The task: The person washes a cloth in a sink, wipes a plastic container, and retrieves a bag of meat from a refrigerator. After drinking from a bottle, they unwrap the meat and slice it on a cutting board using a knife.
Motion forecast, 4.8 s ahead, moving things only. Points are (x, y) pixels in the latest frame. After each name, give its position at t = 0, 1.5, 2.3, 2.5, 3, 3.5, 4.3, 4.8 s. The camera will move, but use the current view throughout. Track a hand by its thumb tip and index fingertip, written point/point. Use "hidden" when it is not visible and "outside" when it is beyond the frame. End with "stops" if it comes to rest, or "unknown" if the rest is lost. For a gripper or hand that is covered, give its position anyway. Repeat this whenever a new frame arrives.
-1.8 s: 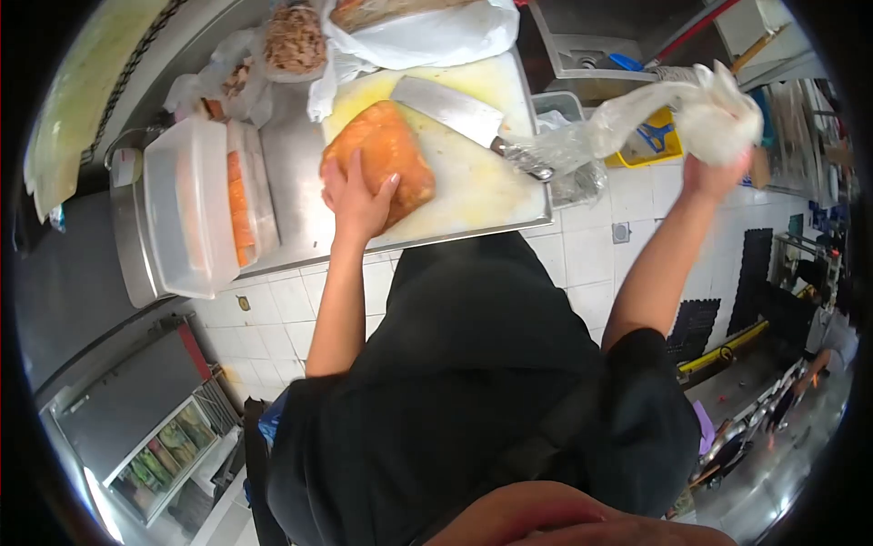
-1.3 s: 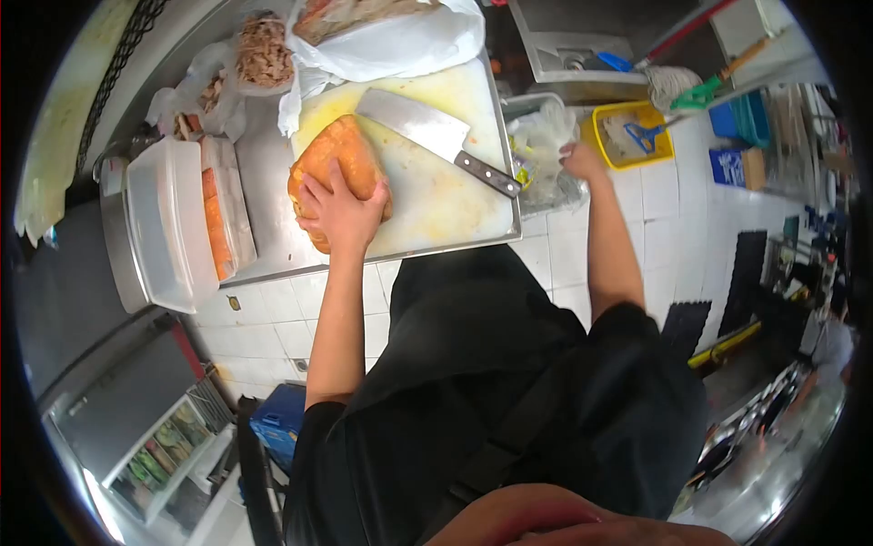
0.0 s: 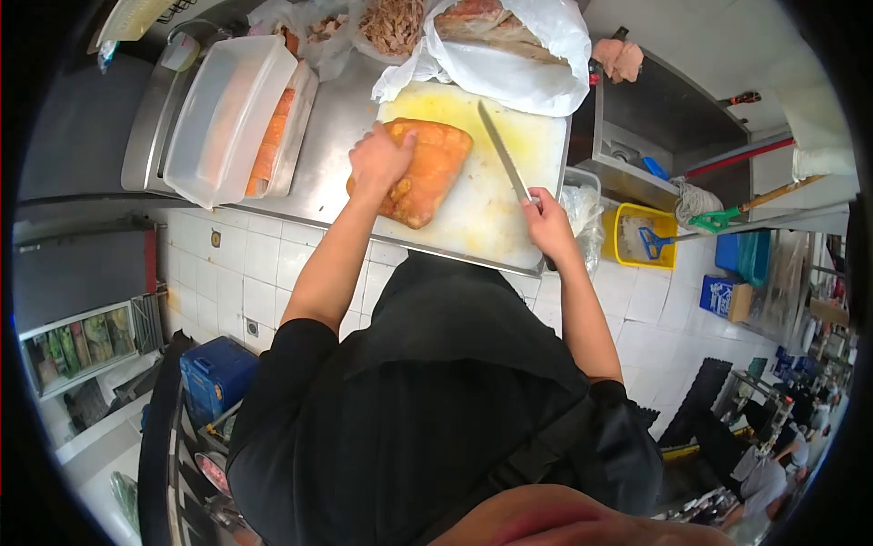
cleaver with dark handle: (510, 164) (475, 153) (475, 146) (488, 173) (482, 169) (566, 164) (494, 189) (490, 185)
slab of orange-skinned cured pork: (416, 169) (426, 186) (428, 185) (428, 186) (427, 187) (430, 187) (399, 200) (423, 182)
left hand: (409, 138)/(376, 135) (443, 160)/(440, 140) (442, 157)/(437, 139) (443, 155)/(436, 141) (444, 155)/(435, 144) (472, 179)/(467, 157) (365, 201)/(337, 182) (396, 152)/(389, 141)
right hand: (524, 204)/(527, 194) (500, 183)/(505, 177) (494, 186)/(500, 173) (503, 201)/(507, 190) (500, 221)/(503, 203) (562, 185)/(576, 166) (515, 228)/(519, 208) (508, 219)/(512, 207)

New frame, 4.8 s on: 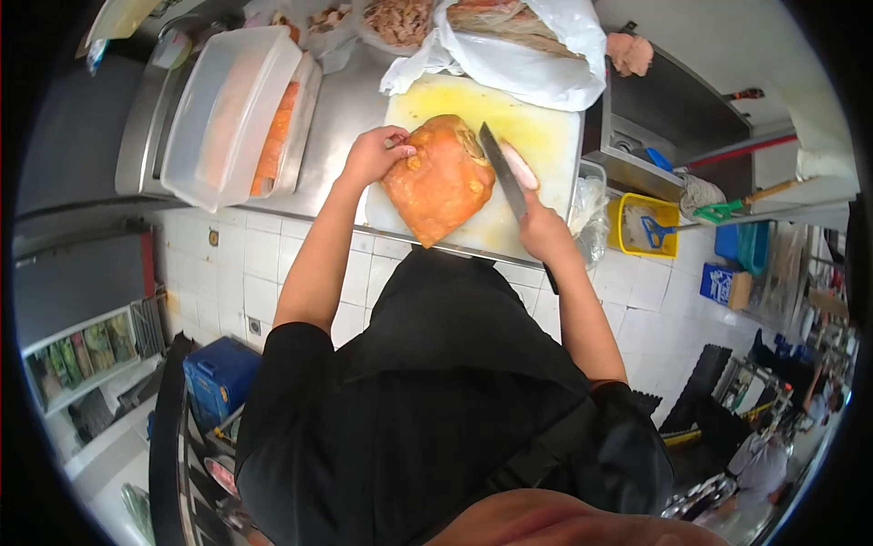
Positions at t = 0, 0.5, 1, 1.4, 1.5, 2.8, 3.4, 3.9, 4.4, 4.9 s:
cleaver with dark handle: (507, 180) (477, 126) (480, 137) (476, 136) (475, 133) (491, 147) (538, 147) (516, 149) (470, 150) (466, 161)
slab of orange-skinned cured pork: (438, 177) (440, 178) (437, 179) (436, 179) (436, 180) (442, 196) (436, 189) (437, 190) (413, 156) (409, 154)
left hand: (412, 147)/(403, 135) (464, 149)/(456, 132) (466, 150)/(459, 136) (467, 149)/(461, 138) (468, 151)/(462, 140) (474, 157)/(472, 151) (492, 188)/(470, 144) (470, 231)/(488, 194) (413, 148)/(398, 117) (414, 148)/(400, 116)
right hand: (528, 216)/(531, 202) (505, 166)/(507, 153) (501, 178)/(507, 168) (499, 180)/(504, 167) (497, 182)/(502, 169) (482, 188)/(492, 169) (543, 181)/(540, 170) (528, 186)/(532, 171) (487, 187)/(489, 177) (479, 196)/(483, 185)

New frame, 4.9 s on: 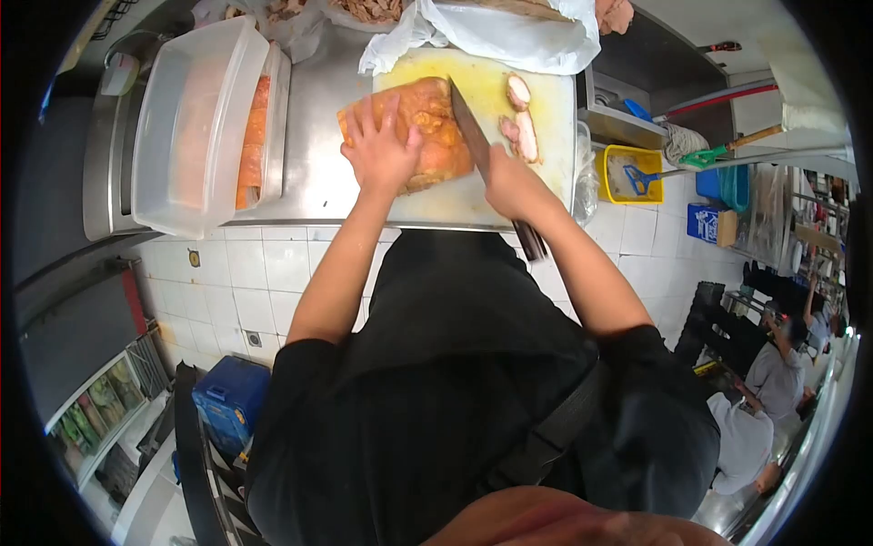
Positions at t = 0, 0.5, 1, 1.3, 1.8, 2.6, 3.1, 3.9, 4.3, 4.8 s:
cleaver with dark handle: (473, 136) (462, 122) (530, 121) (544, 124) (549, 126) (513, 157) (517, 153) (491, 119) (531, 212) (474, 117)
slab of orange-skinned cured pork: (409, 136) (408, 132) (414, 136) (402, 126) (411, 127) (414, 140) (435, 155) (430, 139) (430, 142) (425, 160)
left hand: (414, 129)/(394, 96) (415, 131)/(397, 97) (434, 120)/(424, 93) (478, 167)/(472, 148) (466, 168)/(467, 162) (453, 87)/(431, 81) (436, 170)/(429, 141) (426, 133)/(406, 104) (414, 111)/(401, 102) (397, 183)/(383, 196)
right hand: (494, 172)/(494, 160) (479, 175)/(483, 161) (537, 161)/(541, 147) (550, 165)/(548, 154) (557, 167)/(552, 145) (530, 198)/(526, 177) (535, 192)/(536, 174) (516, 162)/(518, 150) (557, 253)/(556, 248) (502, 160)/(503, 146)

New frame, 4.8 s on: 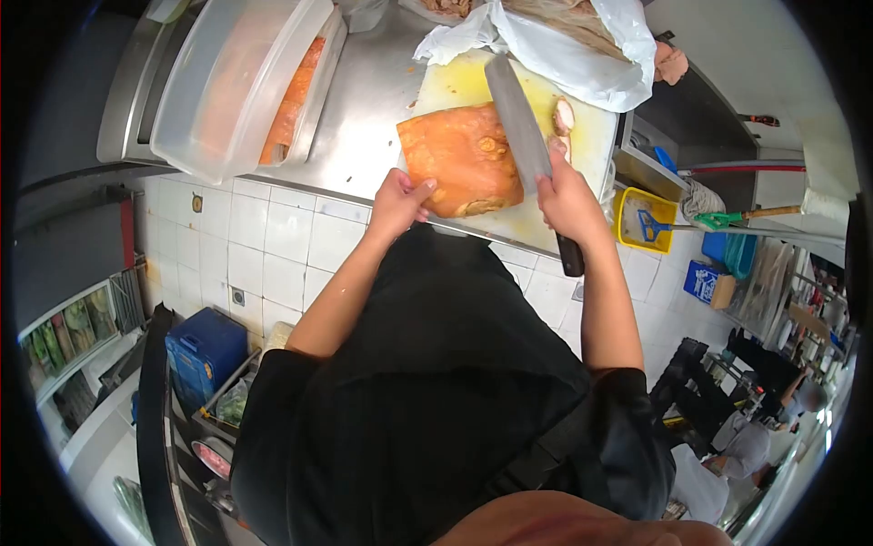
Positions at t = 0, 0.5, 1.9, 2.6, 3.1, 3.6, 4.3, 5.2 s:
cleaver with dark handle: (522, 131) (462, 129) (457, 130) (471, 161) (475, 172) (474, 165) (479, 173) (451, 185)
slab of orange-skinned cured pork: (461, 161) (474, 160) (474, 158) (477, 158) (521, 120) stops
left hand: (429, 177)/(412, 186) (442, 136)/(451, 118) (445, 135)/(448, 116) (443, 133)/(446, 108) (454, 129)/(480, 104) (458, 124)/(477, 97) (461, 134)/(481, 105) (425, 167)/(433, 160)
right hand: (540, 179)/(543, 166) (483, 183)/(486, 172) (475, 187)/(482, 174) (480, 223)/(489, 207) (480, 229)/(491, 220) (485, 220)/(491, 208) (493, 226)/(498, 212) (451, 246)/(465, 241)

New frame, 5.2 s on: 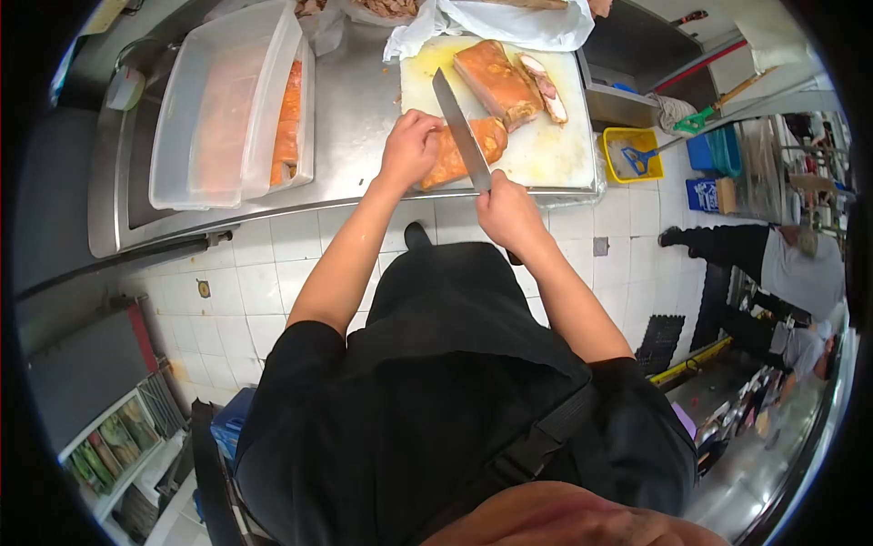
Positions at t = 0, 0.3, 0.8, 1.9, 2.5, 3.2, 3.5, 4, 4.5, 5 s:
cleaver with dark handle: (465, 139) (457, 131) (451, 131) (461, 142) (455, 135) (581, 112) (582, 106) (580, 100) stops
cut block of cured pork: (458, 152) (459, 150) (454, 150) (465, 144) (464, 145) (476, 137) stops
left hand: (434, 136)/(439, 128) (436, 138)/(444, 131) (426, 139)/(440, 131) (433, 142)/(443, 132) (427, 140)/(433, 125) (451, 179)/(445, 121) stops
right hand: (485, 193)/(495, 187) (479, 188)/(485, 173) (480, 185)/(483, 170) (488, 196)/(490, 184) (482, 178)/(483, 163) (580, 142)/(585, 129) (580, 139)/(584, 131) (578, 129)/(576, 127) (577, 135)/(577, 130) (575, 136)/(577, 127)

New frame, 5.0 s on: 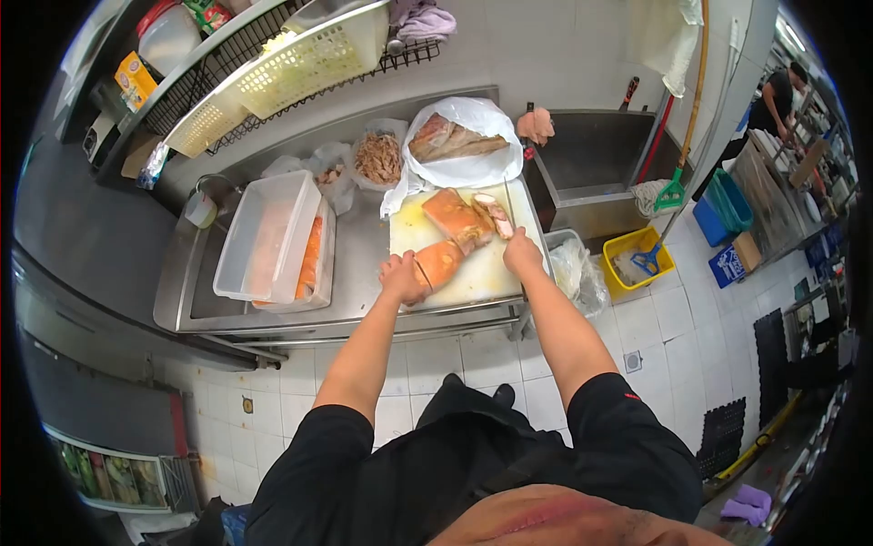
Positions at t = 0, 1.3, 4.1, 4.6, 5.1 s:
corner chunk of cured pork: (415, 283) (414, 282) (433, 256) stops

